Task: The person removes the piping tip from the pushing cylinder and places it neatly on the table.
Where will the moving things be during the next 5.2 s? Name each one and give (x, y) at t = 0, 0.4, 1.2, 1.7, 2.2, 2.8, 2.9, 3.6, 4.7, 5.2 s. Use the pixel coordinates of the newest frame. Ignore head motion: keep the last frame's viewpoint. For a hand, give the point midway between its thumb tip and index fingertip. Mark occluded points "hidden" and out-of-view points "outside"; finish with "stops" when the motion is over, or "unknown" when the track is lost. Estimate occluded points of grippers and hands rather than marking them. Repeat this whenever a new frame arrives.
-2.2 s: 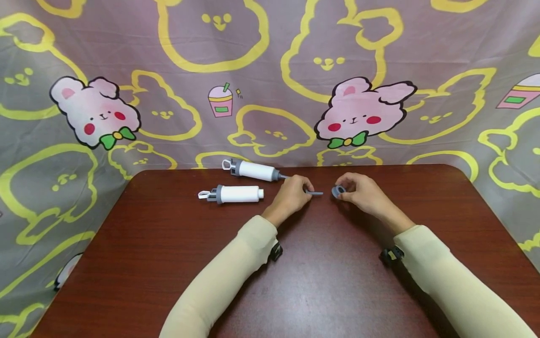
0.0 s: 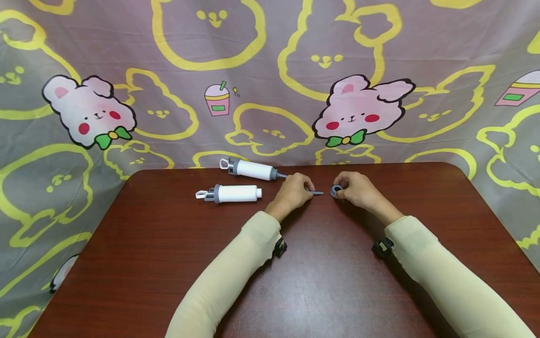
left hand: (312, 194) (312, 194) (313, 194) (314, 195) (313, 193) (311, 191) (311, 191) (310, 186) (303, 187) (292, 188)
right hand: (334, 191) (335, 191) (335, 191) (335, 191) (334, 190) (335, 189) (335, 189) (337, 186) (330, 185) (324, 185)

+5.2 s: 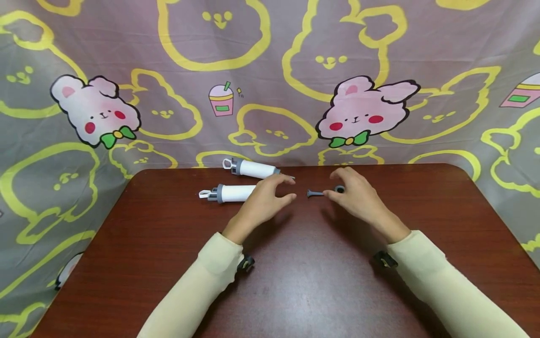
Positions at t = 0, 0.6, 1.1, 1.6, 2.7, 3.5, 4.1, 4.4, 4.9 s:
left hand: (295, 189) (265, 184) (245, 177) (240, 169) (244, 166) (248, 170) (247, 173) (246, 172) (250, 169)
right hand: (327, 185) (307, 184) (298, 182) (289, 178) (278, 173) (275, 175) (274, 176) (273, 174) (279, 169)

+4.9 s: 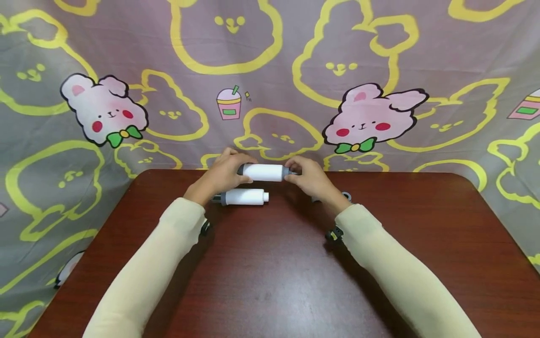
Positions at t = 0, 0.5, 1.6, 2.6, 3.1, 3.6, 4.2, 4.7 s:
white piping syringe with gray nozzle: (264, 173) (276, 179) (292, 206) (299, 194) stops
left hand: (255, 172) (266, 181) (281, 208) (288, 197) stops
right hand: (284, 172) (300, 179) (319, 205) (327, 196) (328, 197) (328, 199) (328, 199) (331, 195)

